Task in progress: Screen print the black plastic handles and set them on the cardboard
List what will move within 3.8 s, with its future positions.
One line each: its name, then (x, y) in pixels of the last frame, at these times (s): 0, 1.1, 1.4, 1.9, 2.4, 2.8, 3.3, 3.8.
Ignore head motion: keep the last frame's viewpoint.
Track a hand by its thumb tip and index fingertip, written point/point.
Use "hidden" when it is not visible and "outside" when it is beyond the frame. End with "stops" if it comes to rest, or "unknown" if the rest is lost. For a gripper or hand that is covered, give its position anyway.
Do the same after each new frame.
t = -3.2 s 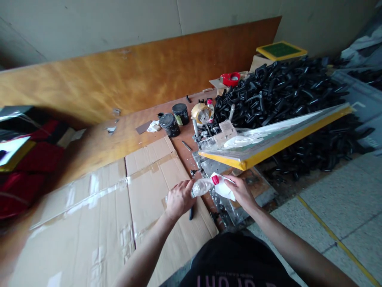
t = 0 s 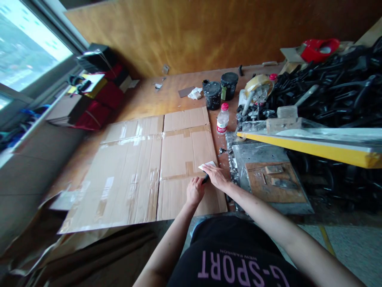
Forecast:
white tissue: (207, 167) (214, 179) (220, 182) (247, 186) (370, 191) (303, 171) hidden hidden
yellow-edged printing screen frame: (313, 142) (313, 142) (313, 142) (313, 142) (313, 142) (313, 142) (334, 149) (327, 143)
black plastic handle: (204, 179) (206, 176) (206, 176) (212, 173) (308, 176) hidden hidden hidden
left hand: (203, 185)/(204, 181) (203, 184)/(204, 182) (203, 184)/(204, 182) (216, 180)/(214, 181) (328, 186)/(324, 180) (308, 174)/(282, 166) unknown
right hand: (209, 173)/(200, 167) (220, 182)/(213, 182) (223, 174)/(218, 173) (250, 181)/(248, 176) outside/(367, 179) (314, 167)/(299, 158) (366, 158)/(352, 152) outside

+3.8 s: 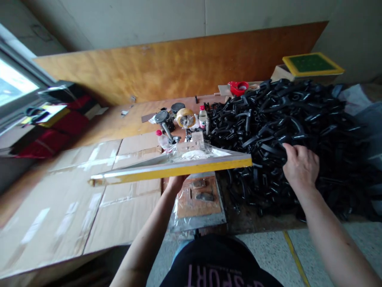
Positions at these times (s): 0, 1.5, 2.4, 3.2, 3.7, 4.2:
black plastic handle: (281, 153) (197, 192) stops
right hand: (286, 155)/(282, 146) (200, 199)/(196, 194) (201, 174)/(201, 179) stops

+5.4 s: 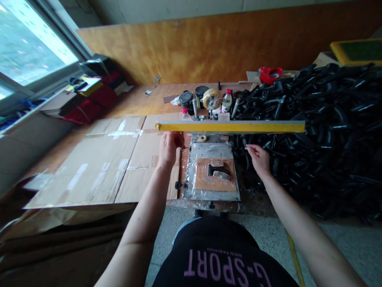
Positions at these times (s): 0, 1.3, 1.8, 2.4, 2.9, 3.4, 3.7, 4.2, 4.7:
yellow-edged printing screen frame: (228, 127) (212, 169) (211, 169) (211, 169) (212, 168) (212, 169) (212, 169) (215, 163) (229, 124)
small clear squeegee: (224, 117) (220, 135) (221, 152) (214, 160) (214, 170) (214, 169) (213, 176) (218, 137) hidden
left hand: (167, 130)/(183, 135) (191, 174)/(189, 167) (191, 174)/(189, 167) (191, 174)/(189, 167) (191, 174)/(189, 168) (191, 174)/(189, 167) (192, 174)/(189, 167) (176, 152)/(186, 154) (172, 127)/(182, 126)
right hand: (250, 149)/(247, 147) (225, 140)/(229, 139) (223, 156)/(226, 154) (219, 163)/(217, 163) (218, 175)/(214, 175) (218, 174)/(214, 174) (215, 179)/(213, 178) (243, 133)/(245, 126) (225, 170)/(225, 167)

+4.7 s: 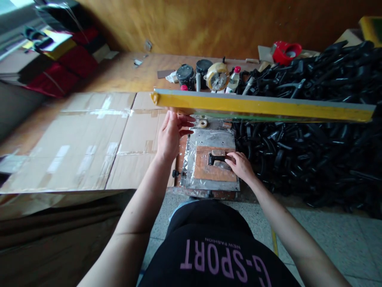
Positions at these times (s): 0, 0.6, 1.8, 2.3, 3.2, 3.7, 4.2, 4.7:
yellow-edged printing screen frame: (251, 108) (250, 107) (250, 107) (250, 107) (217, 160) (216, 159) (217, 160) (241, 130)
small clear squeegee: hidden hidden hidden hidden (219, 139) (215, 169) (215, 149) (227, 110)
black plastic handle: (218, 159) (217, 158) (162, 159) (161, 160) stops
black plastic handle: hidden hidden (251, 149) (217, 161) hidden hidden hidden (148, 165)
left hand: (172, 107)/(185, 107) (219, 173)/(221, 173) (166, 164)/(161, 167) (171, 135)/(175, 136) (191, 165)/(187, 156) (191, 165)/(188, 158) (191, 165)/(188, 156) (172, 118)/(186, 117)
right hand: (227, 160)/(227, 157) (225, 162)/(225, 164) (249, 153)/(250, 149) (224, 163)/(216, 159) (218, 142)/(218, 134) (221, 171)/(220, 173) (215, 156)/(213, 152) (246, 139)/(247, 142)

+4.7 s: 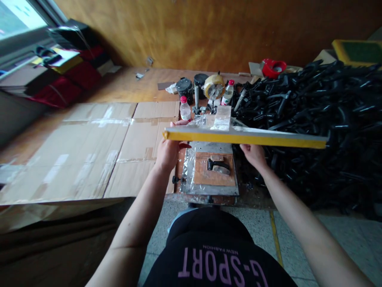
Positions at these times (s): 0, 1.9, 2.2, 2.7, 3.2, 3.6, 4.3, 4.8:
yellow-edged printing screen frame: (236, 135) (221, 165) (214, 165) (214, 164) (216, 166) (240, 125) (238, 115) (238, 115)
small clear squeegee: (223, 118) (223, 118) (214, 145) (212, 165) (215, 139) (222, 109) stops
black plastic handle: hidden hidden hidden hidden hidden (218, 165) (151, 171) (148, 176)
black plastic handle: hidden hidden hidden hidden hidden hidden (251, 161) (223, 162)
left hand: (174, 125)/(187, 125) (181, 155)/(189, 156) (191, 171)/(187, 162) (190, 171)/(188, 164) (189, 168)/(186, 159) (174, 117)/(188, 118) (156, 171)/(160, 178) (164, 147)/(164, 156)
right hand: (242, 145)/(243, 147) (247, 149)/(242, 146) (214, 147)/(215, 140) (217, 171)/(216, 173) (213, 143)/(213, 130) (236, 148)/(237, 150) (247, 166)/(249, 162) (229, 161)/(224, 160)

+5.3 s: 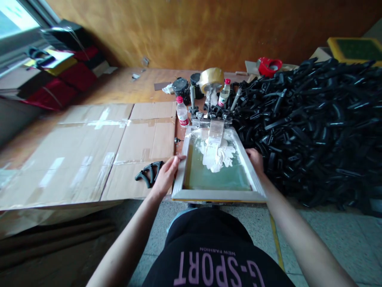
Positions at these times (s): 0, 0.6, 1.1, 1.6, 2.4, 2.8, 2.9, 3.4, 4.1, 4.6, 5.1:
yellow-edged printing screen frame: (216, 163) (210, 164) (211, 163) (231, 128) (243, 115) (243, 115) (243, 115) (217, 164) (210, 163) (211, 164) (230, 133)
small clear squeegee: (215, 132) (210, 170) (209, 157) (218, 112) (218, 112) (218, 112) (218, 112) (218, 112) (207, 172) (207, 153) (215, 116)
black plastic handle: hidden hidden hidden (215, 164) (129, 186) (136, 181) (134, 184) stops
black plastic handle: hidden hidden hidden hidden (247, 175) (224, 163) (214, 165) hidden hidden hidden (213, 165)
left hand: (179, 158)/(185, 157) (188, 173)/(185, 166) (187, 171)/(184, 164) (165, 118)/(182, 122) (141, 180)/(148, 186) (151, 167)/(148, 176) (153, 155)/(156, 163) (173, 157)/(182, 154) (187, 174)/(185, 167) (187, 173)/(183, 165) (166, 122)/(181, 123)
right hand: (238, 153)/(234, 150) (216, 171)/(216, 174) (210, 163)/(209, 160) (235, 144)/(235, 147) (250, 174)/(243, 173) (231, 166)/(227, 161) (221, 165)/(216, 162) (239, 153)/(233, 148) (217, 173)/(216, 176) (210, 161)/(207, 155) (239, 141)/(239, 141)

